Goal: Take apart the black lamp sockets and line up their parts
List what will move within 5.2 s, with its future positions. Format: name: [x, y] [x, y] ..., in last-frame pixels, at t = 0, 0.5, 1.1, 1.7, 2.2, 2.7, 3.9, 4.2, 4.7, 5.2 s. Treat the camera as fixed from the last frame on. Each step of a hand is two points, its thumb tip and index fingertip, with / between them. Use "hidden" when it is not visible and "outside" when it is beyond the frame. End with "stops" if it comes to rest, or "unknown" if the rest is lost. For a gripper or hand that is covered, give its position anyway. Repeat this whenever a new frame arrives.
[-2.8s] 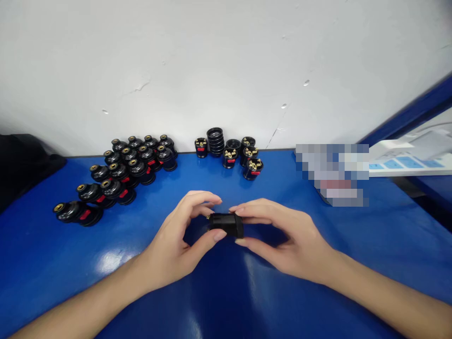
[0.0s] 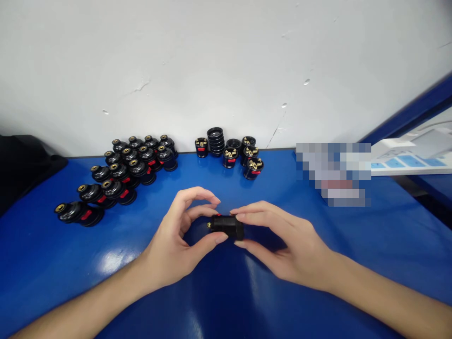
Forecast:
black lamp socket body with red switch: [226, 226] [226, 222] [238, 216] [238, 215] [238, 215] [238, 215] [245, 209] [242, 210] [239, 216] [237, 213]
black socket cap: [215, 133] [215, 133] [215, 133] [215, 133] [216, 131] [216, 125] [209, 206] [219, 213] stops
left hand: [222, 236]/[212, 199] [223, 234]/[212, 198] [224, 241]/[222, 199] [199, 196]/[207, 181] [212, 135]/[216, 137] [209, 126]/[213, 133] [212, 216]/[215, 190] [223, 226]/[223, 198] [224, 218]/[228, 207] [221, 221]/[227, 206]
right hand: [243, 240]/[236, 222] [242, 234]/[232, 210] [239, 226]/[234, 210] [242, 223]/[233, 209] [242, 223]/[234, 211] [242, 225]/[234, 211] [245, 218]/[240, 202] [249, 217]/[239, 205] [249, 222]/[242, 215] [248, 224]/[239, 204]

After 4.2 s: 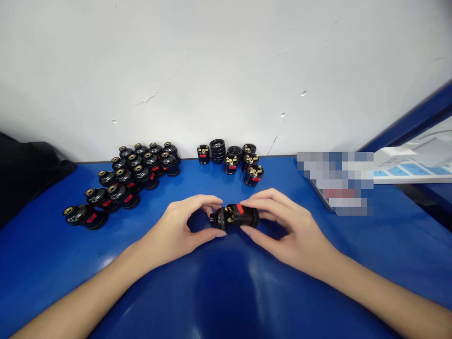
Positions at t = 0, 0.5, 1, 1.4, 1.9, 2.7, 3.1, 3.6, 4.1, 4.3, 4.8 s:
black lamp socket body with red switch: [242, 216] [239, 222] [237, 219] [237, 220] [238, 219] [238, 218] [238, 217] [239, 220] [228, 213] [201, 195] [168, 181]
black socket cap: [219, 218] [220, 219] [218, 218] [218, 217] [219, 215] [219, 215] [219, 216] [220, 218] [214, 205] [190, 186] [161, 174]
left hand: [223, 232]/[224, 204] [224, 224]/[228, 213] [221, 227]/[227, 211] [217, 218]/[224, 199] [221, 219]/[223, 192] [226, 226]/[221, 191] [227, 229]/[223, 193] [228, 234]/[223, 200] [215, 217]/[225, 195] [195, 198]/[208, 184] [164, 186]/[180, 172]
right hand: [249, 223]/[239, 211] [249, 228]/[242, 221] [248, 230]/[239, 210] [248, 235]/[241, 215] [249, 232]/[243, 217] [251, 230]/[246, 219] [253, 227]/[247, 219] [253, 229]/[248, 223] [244, 237]/[239, 197] [246, 231]/[237, 199] [245, 233]/[235, 207]

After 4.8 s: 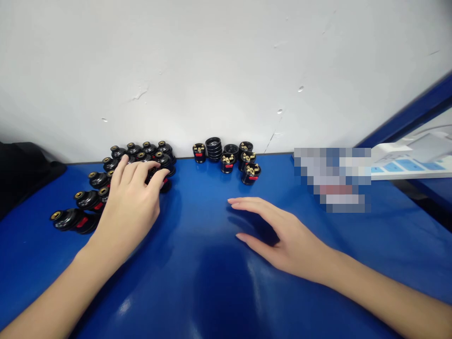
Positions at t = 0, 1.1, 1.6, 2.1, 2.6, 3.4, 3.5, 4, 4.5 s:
black lamp socket body with red switch: [250, 173] [250, 173] [248, 170] [247, 166] [224, 197] [218, 206] stops
black socket cap: [213, 143] [213, 143] [213, 143] [213, 143] [213, 143] [211, 143] [211, 142] [206, 163] [206, 183]
left hand: [158, 187]/[175, 172] [203, 222]/[209, 194] [202, 222]/[209, 194] [202, 222]/[211, 193] [201, 222]/[211, 192] [202, 222]/[210, 193] [202, 223]/[210, 193] [202, 223]/[209, 191] [202, 221]/[203, 178]
right hand: [242, 234]/[231, 208] [247, 214]/[235, 195] [236, 185]/[229, 163] [244, 197]/[236, 174] [244, 223]/[214, 207] [216, 143]/[209, 146] [216, 143]/[208, 148] [215, 164]/[206, 170] [214, 184]/[207, 185]

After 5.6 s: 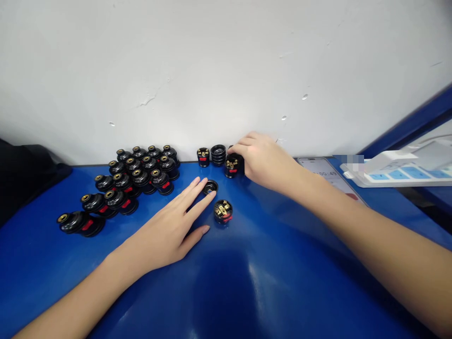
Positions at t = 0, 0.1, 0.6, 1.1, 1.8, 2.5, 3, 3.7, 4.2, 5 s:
black lamp socket body with red switch: [223, 212] [223, 212] [223, 212] [225, 212] [219, 220] [225, 214] [223, 215] [225, 221] [227, 222] [229, 223]
black threaded ring: [235, 153] [236, 146] [234, 195] [235, 198] [237, 203] [242, 216] [239, 216] [241, 218] [243, 222] [244, 223]
left hand: [204, 225]/[219, 193] [204, 225]/[219, 192] [204, 225]/[219, 193] [214, 232]/[237, 209] [214, 224]/[225, 210] [224, 221]/[222, 206] [224, 221]/[222, 208] [227, 239]/[227, 218] [223, 227]/[225, 209] [223, 224]/[233, 215]
right hand: [246, 155]/[229, 155] [250, 153]/[230, 151] [256, 207]/[232, 208] [246, 211]/[229, 196] [243, 211]/[232, 199] [245, 225]/[237, 211] [244, 228]/[237, 215] [241, 237]/[237, 211] [242, 239]/[240, 215] [242, 240]/[240, 217]

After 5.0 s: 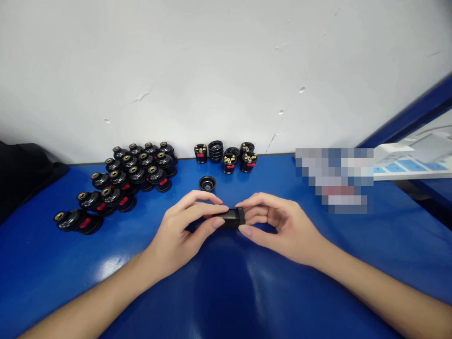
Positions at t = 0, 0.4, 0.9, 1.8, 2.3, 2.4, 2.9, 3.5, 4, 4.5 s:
left hand: [220, 219]/[230, 210] [224, 229]/[222, 194] [226, 234]/[218, 189] [223, 231]/[215, 189] [231, 249]/[222, 195] [228, 239]/[220, 192] [225, 235]/[220, 195] [228, 243]/[218, 195] [228, 242]/[221, 194] [227, 238]/[216, 192]

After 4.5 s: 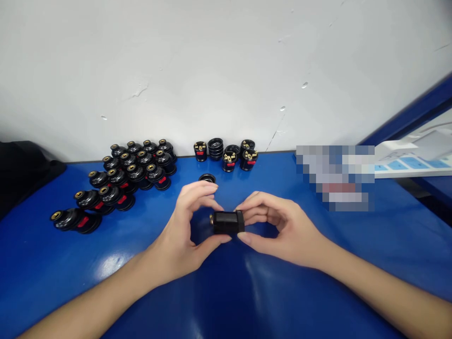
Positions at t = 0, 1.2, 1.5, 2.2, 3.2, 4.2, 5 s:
black lamp socket body with red switch: [226, 223] [226, 223] [227, 223] [227, 224] [240, 212] [234, 217] [234, 219]
black socket cap: [207, 180] [207, 180] [207, 180] [207, 180] [207, 195] [213, 215] [215, 218]
black threaded ring: [240, 222] [241, 223] [242, 223] [241, 223] [236, 219] [249, 217] [246, 219]
left hand: [226, 237]/[216, 191] [232, 253]/[219, 196] [228, 242]/[217, 193] [226, 237]/[215, 193] [203, 201]/[206, 200] [228, 236]/[225, 206] [226, 235]/[227, 204]
right hand: [239, 240]/[237, 215] [239, 241]/[238, 217] [239, 241]/[239, 218] [239, 238]/[238, 215] [240, 220]/[238, 206] [243, 224]/[237, 209] [239, 229]/[234, 210]

